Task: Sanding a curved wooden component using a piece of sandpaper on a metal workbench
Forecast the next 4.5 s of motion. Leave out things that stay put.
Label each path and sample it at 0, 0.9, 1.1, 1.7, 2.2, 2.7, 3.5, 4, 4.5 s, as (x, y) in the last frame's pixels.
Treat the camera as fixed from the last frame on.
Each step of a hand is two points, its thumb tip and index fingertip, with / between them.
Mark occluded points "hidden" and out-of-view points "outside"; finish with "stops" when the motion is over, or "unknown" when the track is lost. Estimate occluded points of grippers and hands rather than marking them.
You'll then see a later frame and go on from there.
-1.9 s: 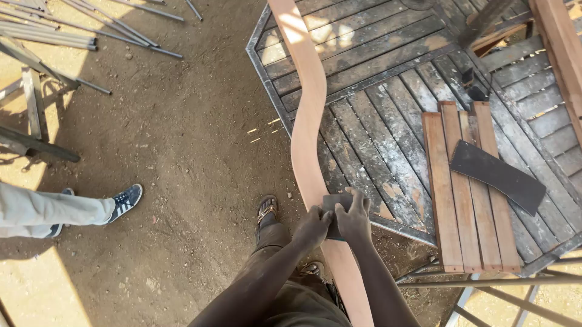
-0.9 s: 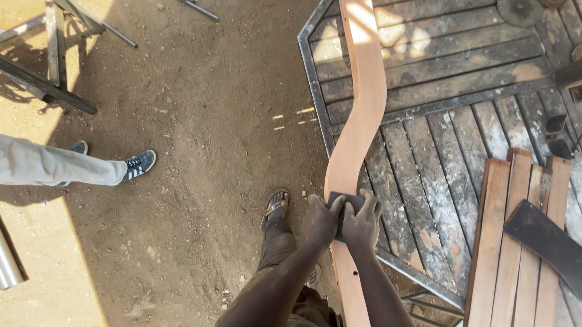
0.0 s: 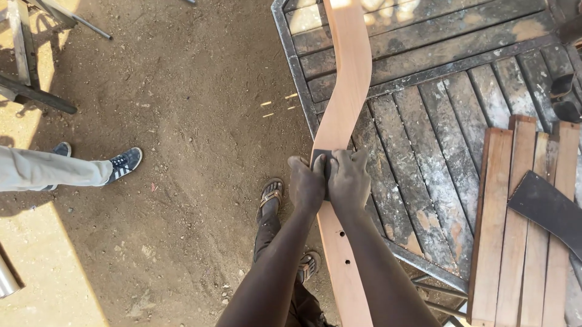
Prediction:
small dark sandpaper piece: (324, 171) (320, 165) (319, 192) (323, 163) (321, 165) (316, 182) (326, 173) (328, 147) (329, 141)
left hand: (323, 156)/(306, 164) (319, 150)/(306, 161) (317, 176)/(304, 184) (324, 147)/(303, 153) (318, 153)/(307, 162) (312, 166)/(300, 177) (326, 161)/(307, 165) (329, 130)/(306, 128) (331, 127)/(301, 117)
right hand: (333, 160)/(334, 158) (330, 153)/(328, 152) (328, 182)/(326, 181) (332, 154)/(329, 152) (330, 158)/(326, 156) (326, 174)/(320, 167) (336, 167)/(331, 158) (341, 139)/(335, 132) (338, 134)/(333, 128)

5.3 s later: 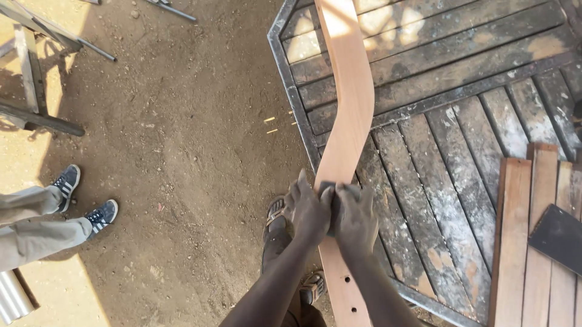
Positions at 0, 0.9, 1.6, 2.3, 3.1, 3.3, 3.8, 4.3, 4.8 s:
small dark sandpaper piece: (332, 205) (339, 159) (332, 233) (337, 205) (333, 207) (333, 193) (342, 178) (326, 255) (329, 269)
left hand: (333, 189)/(303, 172) (340, 137)/(305, 119) (329, 214)/(302, 199) (338, 187)/(307, 171) (333, 188)/(299, 166) (336, 177)/(305, 159) (344, 159)/(311, 136) (328, 236)/(298, 218) (325, 250)/(317, 246)
right hand: (340, 201)/(336, 187) (352, 150)/(345, 142) (344, 226)/(333, 214) (349, 198)/(343, 189) (343, 200)/(338, 190) (344, 181)/(340, 175) (350, 168)/(347, 164) (342, 250)/(332, 233) (338, 264)/(335, 251)

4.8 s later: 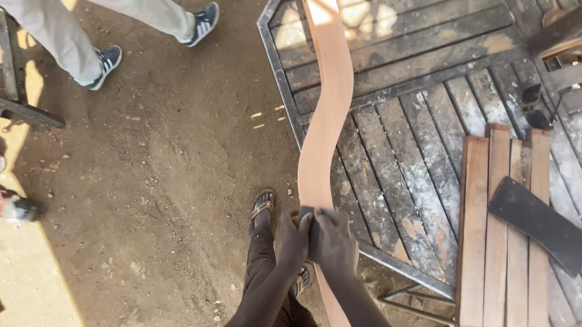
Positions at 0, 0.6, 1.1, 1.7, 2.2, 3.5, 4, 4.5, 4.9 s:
small dark sandpaper piece: (311, 232) (311, 214) (316, 200) (315, 226) (310, 164) (303, 224) (318, 246) (323, 249) (323, 247)
short wooden slat: (473, 233) (473, 233) (473, 233) (473, 233) (473, 233) (473, 233) (467, 228) (447, 209) (438, 203)
left hand: (308, 213)/(301, 214) (311, 195)/(299, 195) (316, 177)/(295, 172) (318, 204)/(298, 199) (313, 145)/(298, 146) (306, 201)/(292, 207) (316, 221)/(305, 228) (315, 226)/(313, 229) (317, 223)/(304, 228)
right hand: (319, 224)/(317, 215) (322, 207)/(315, 196) (326, 188)/(323, 180) (327, 218)/(323, 207) (323, 157)/(316, 150) (313, 220)/(316, 205) (442, 291)/(490, 295) (413, 266)/(433, 268) (365, 233)/(397, 222)

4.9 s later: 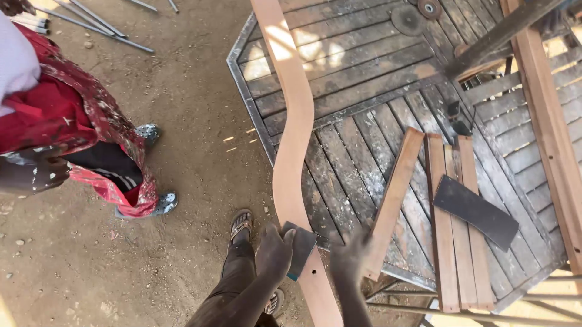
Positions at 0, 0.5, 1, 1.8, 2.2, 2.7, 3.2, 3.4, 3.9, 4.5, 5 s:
small dark sandpaper piece: (299, 250) (293, 211) (297, 218) (317, 260) (314, 262) (317, 264) (304, 236) (304, 238) (308, 255) outside outside
long curved wooden piece: (288, 168) (288, 168) (288, 168) (288, 168) (288, 168) (288, 168) (288, 168) (288, 168) (289, 183) (311, 229) (279, 189)
short wooden slat: (394, 202) (394, 202) (393, 193) (398, 200) (382, 193) (377, 175) (393, 188) stops
left hand: (292, 229)/(281, 236) (292, 199)/(267, 189) (292, 198)/(269, 201) (307, 243)/(285, 242) (309, 245)/(288, 246) (309, 246)/(280, 232) (306, 235)/(272, 224) (307, 237)/(272, 224) (308, 254)/(280, 242) (352, 282)/(341, 274) (300, 176)/(294, 153)
right hand: (333, 231)/(359, 220) (294, 206)/(307, 188) (362, 233)/(399, 221) (377, 252)/(404, 238) (347, 238)/(360, 227) (358, 232)/(378, 210) (308, 247)/(320, 223) (309, 249)/(318, 224) (311, 266)/(324, 245) outside outside

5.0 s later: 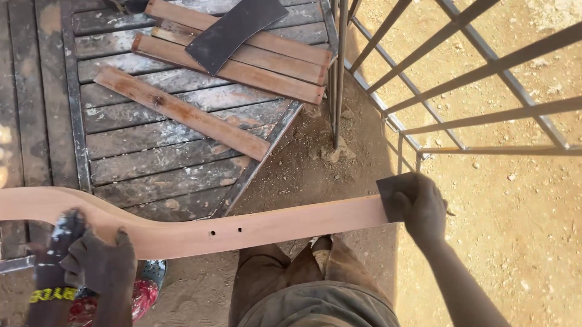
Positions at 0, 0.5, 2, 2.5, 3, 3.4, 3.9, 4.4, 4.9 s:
small dark sandpaper piece: (397, 196) (348, 216) (247, 256) (233, 256) (265, 255) (257, 266) (218, 270) (188, 267) (248, 267)
left hand: (120, 229)/(90, 231) (132, 206)/(121, 195) (124, 205)/(121, 215) (125, 205)/(121, 213) (120, 205)/(116, 215) (121, 205)/(116, 216) (118, 205)/(115, 215) (117, 207)/(113, 217) (114, 210)/(111, 220)
right hand: (402, 198)/(414, 176) (339, 225)/(353, 204) (230, 261)/(238, 238) (217, 267)/(215, 243) (250, 255)/(255, 241) (238, 264)/(234, 244) (198, 276)/(192, 255) (173, 287)/(155, 265) (228, 265)/(226, 249)

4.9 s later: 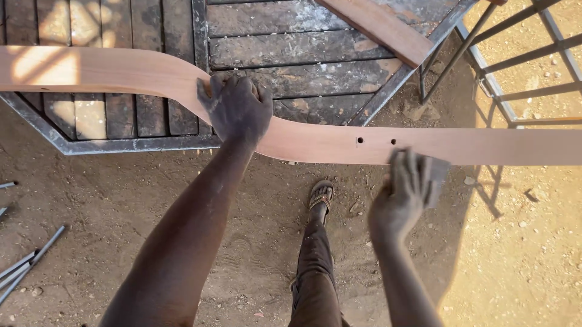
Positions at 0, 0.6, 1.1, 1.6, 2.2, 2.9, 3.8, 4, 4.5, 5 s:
small dark sandpaper piece: (426, 179) (354, 166) (364, 167) (391, 161) (375, 168) (441, 170) (406, 150) (475, 154) (477, 156) (471, 160)
right hand: (388, 176)/(396, 154) (324, 188)/(318, 157) (331, 192)/(324, 162) (364, 177)/(356, 154) (342, 196)/(341, 158) (410, 176)/(427, 142) (371, 158)/(378, 138) (448, 153)/(458, 138) (458, 155)/(461, 141) (440, 163)/(444, 144)

